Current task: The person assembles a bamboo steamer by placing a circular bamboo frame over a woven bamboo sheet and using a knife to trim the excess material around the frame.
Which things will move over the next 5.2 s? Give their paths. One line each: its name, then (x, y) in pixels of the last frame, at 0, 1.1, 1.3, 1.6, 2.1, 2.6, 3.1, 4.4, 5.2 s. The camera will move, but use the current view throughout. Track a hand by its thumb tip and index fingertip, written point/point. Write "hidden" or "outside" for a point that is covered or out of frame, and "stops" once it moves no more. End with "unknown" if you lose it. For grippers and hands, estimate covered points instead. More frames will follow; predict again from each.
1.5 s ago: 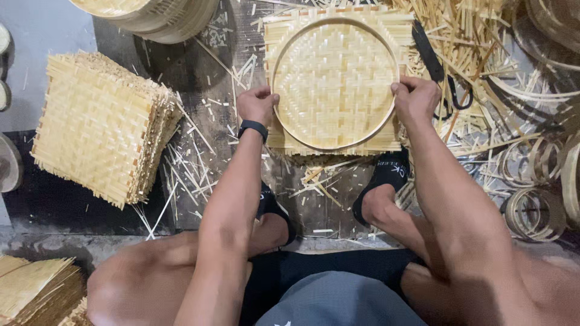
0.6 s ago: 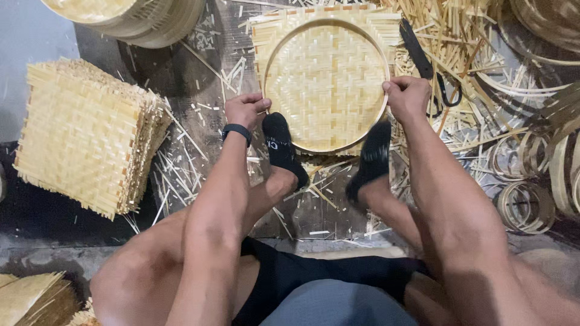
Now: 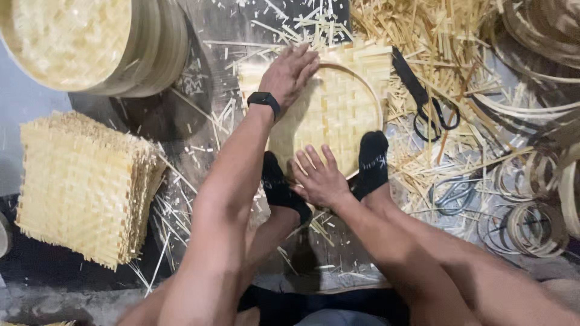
circular bamboo frame: (324, 122) (328, 109) (330, 110) (320, 107) (322, 110) (300, 158) (300, 158) (327, 139) (325, 142)
woven bamboo sheet: (323, 118) (326, 118) (328, 117) (318, 115) (321, 116) (301, 151) (301, 151) (327, 138) (325, 141)
black scissors: (420, 97) (420, 97) (420, 97) (420, 97) (420, 97) (420, 97) (420, 97) (411, 98) (399, 136)
left hand: (319, 66)/(318, 48) (322, 58)/(300, 79) (323, 55)/(306, 75) (301, 49)/(300, 50) (263, 89)/(270, 110) (230, 124)/(223, 129) (240, 114)/(241, 120) (333, 143)/(302, 118) (353, 139)/(320, 111)
right hand: (294, 188)/(292, 161) (366, 74)/(367, 90) (368, 70)/(367, 96) (320, 51)/(329, 47) (277, 69)/(305, 78) (416, 114)/(435, 90) (380, 128)/(389, 119) (422, 133)/(441, 115) (397, 154)/(420, 147)

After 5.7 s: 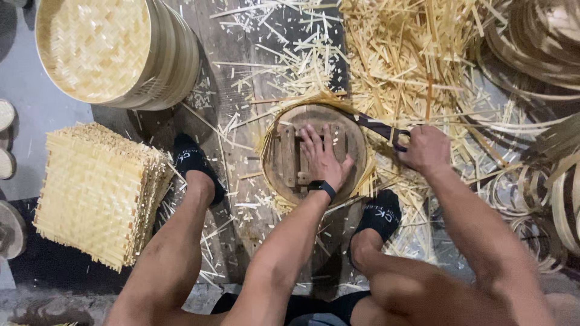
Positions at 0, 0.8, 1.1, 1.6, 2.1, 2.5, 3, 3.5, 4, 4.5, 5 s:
black scissors: (381, 129) (383, 129) (369, 122) (369, 121) (373, 121) (370, 122) (363, 124) (356, 125) (360, 125) (368, 129) (359, 125)
left hand: (349, 156)/(324, 122) (337, 188)/(349, 149) (332, 189)/(347, 153) (352, 166)/(319, 140) (341, 191)/(324, 153) (333, 197)/(328, 156) (311, 212)/(324, 174) (337, 171)/(311, 135) (328, 190)/(326, 145) (315, 201)/(333, 162) (338, 171)/(307, 144)
right hand: (393, 145)/(413, 140) (397, 146)/(418, 140) (393, 135)/(407, 134) (392, 132)/(404, 133) (394, 137)/(409, 136) (389, 134)/(404, 129) (386, 133)/(402, 134) (379, 133)/(391, 130) (387, 140)/(404, 137) (388, 130)/(395, 136) (381, 132)/(388, 131)

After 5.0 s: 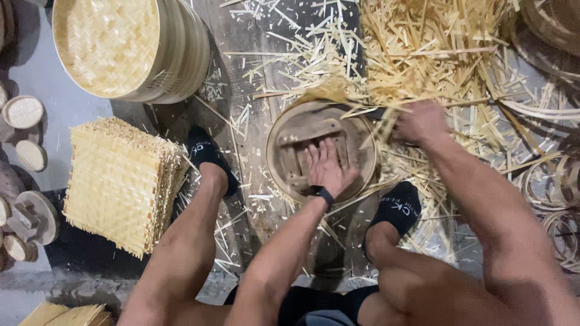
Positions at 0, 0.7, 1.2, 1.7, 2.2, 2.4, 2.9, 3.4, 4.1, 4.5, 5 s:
circular bamboo frame: (322, 152) (329, 155) (331, 159) stops
round wooden mold: (322, 152) (329, 155) (332, 159) stops
black scissors: (376, 113) (396, 121) (386, 124) (380, 132) (442, 73) (435, 91) (443, 98) stops
left hand: (353, 163)/(321, 136) (344, 191)/(342, 150) (327, 200)/(342, 160) (329, 201)/(342, 160) (329, 200)/(344, 160) (342, 193)/(346, 162) (455, 196)/(439, 170) (427, 185)/(427, 171) (420, 187)/(412, 175) (421, 193)/(414, 173) (415, 190)/(410, 173)
right hand: (401, 120)/(409, 119) (413, 128)/(432, 134) (411, 134)/(427, 136) (399, 143)/(420, 131) (447, 127)/(463, 114) (429, 128)/(450, 105) (443, 127)/(429, 128) (430, 135)/(419, 137) (414, 146)/(407, 146) stops

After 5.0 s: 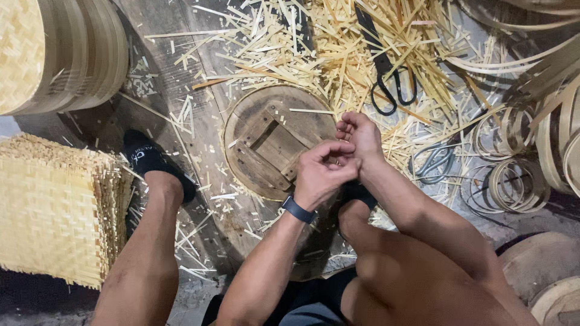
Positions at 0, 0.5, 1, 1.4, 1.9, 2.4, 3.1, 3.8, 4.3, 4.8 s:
circular bamboo frame: (280, 142) (280, 142) (281, 143) (281, 142) (275, 138) (278, 129) (275, 119) (260, 86) (190, 103) (262, 112)
woven bamboo sheet: hidden hidden hidden hidden hidden hidden hidden (259, 78) (196, 100) (263, 110)
round wooden mold: (280, 142) (280, 142) (280, 142) (280, 140) (274, 140) (276, 132) (272, 123) (259, 116) (320, 143) (258, 122)
left hand: (360, 164)/(354, 146) (210, 141)/(210, 143) (269, 78)/(263, 93) (271, 80)/(260, 87) (217, 136)/(219, 135) (238, 166)/(237, 168) (261, 175)/(263, 177) (229, 161)/(203, 143) (78, 133)/(103, 130) (177, 102)/(185, 105)
right hand: (352, 113)/(345, 117) (275, 146)/(279, 145) (318, 108)/(322, 108) (315, 107)/(320, 107) (323, 121)/(327, 121) (329, 142)/(332, 142) (332, 135)/(334, 134) (264, 123)/(265, 111) (364, 125)/(337, 115) (336, 161)/(339, 163)

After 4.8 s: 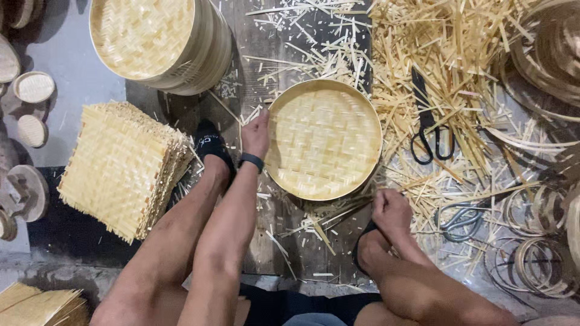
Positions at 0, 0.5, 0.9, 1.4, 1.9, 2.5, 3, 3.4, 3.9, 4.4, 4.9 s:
circular bamboo frame: (323, 139) (326, 117) (199, 12) (147, 18) (152, 23) (134, 23) outside (137, 19) (137, 19) (137, 19) hidden
woven bamboo sheet: (323, 139) (326, 120) (200, 14) (148, 19) (152, 24) (134, 23) outside (137, 20) (137, 20) (137, 20) hidden
woven bamboo sheet: (112, 172) (112, 172) (112, 172) (112, 172) (112, 172) (112, 172) (112, 172) (112, 172) (112, 172) (129, 164) (279, 130)
stack of round bamboo trays: (161, 42) (161, 42) (161, 42) (161, 42) (161, 42) (150, 32) (138, 11) (154, 33) stops
left hand: (266, 112)/(267, 117) (346, 186)/(350, 164) (213, 93)/(213, 77) (170, 66)/(176, 58) (249, 95)/(252, 77) (227, 76)/(225, 61) (171, 43)/(169, 33) (168, 46)/(167, 36) (186, 165)/(150, 136) (176, 182)/(168, 174) (277, 163)/(285, 131)
right hand: (378, 193)/(380, 197) (376, 188)/(380, 194) (377, 187)/(380, 190) (377, 185)/(381, 188) (378, 187)/(382, 189) (387, 205)/(390, 198) (389, 194)/(394, 196) (389, 195)/(394, 196) (394, 184)/(401, 188) (390, 183)/(398, 186) (396, 166)/(395, 165)

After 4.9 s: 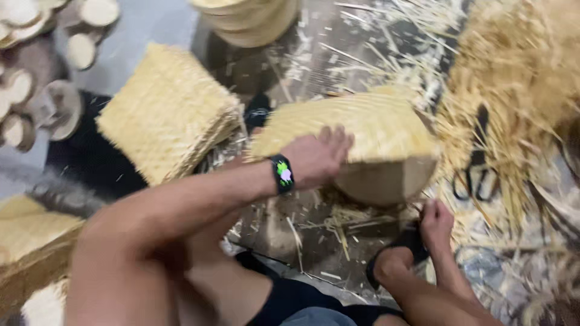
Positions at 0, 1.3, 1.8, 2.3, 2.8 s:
woven bamboo sheet: (349, 129) (432, 174) (389, 157) stops
left hand: (326, 160)/(345, 131) (399, 219)/(401, 217) (332, 154)/(311, 124) (385, 208)/(377, 156) (381, 206)/(377, 157)
right hand: (428, 199)/(425, 198) (378, 190)/(388, 165) (379, 189)/(388, 163) outside outside

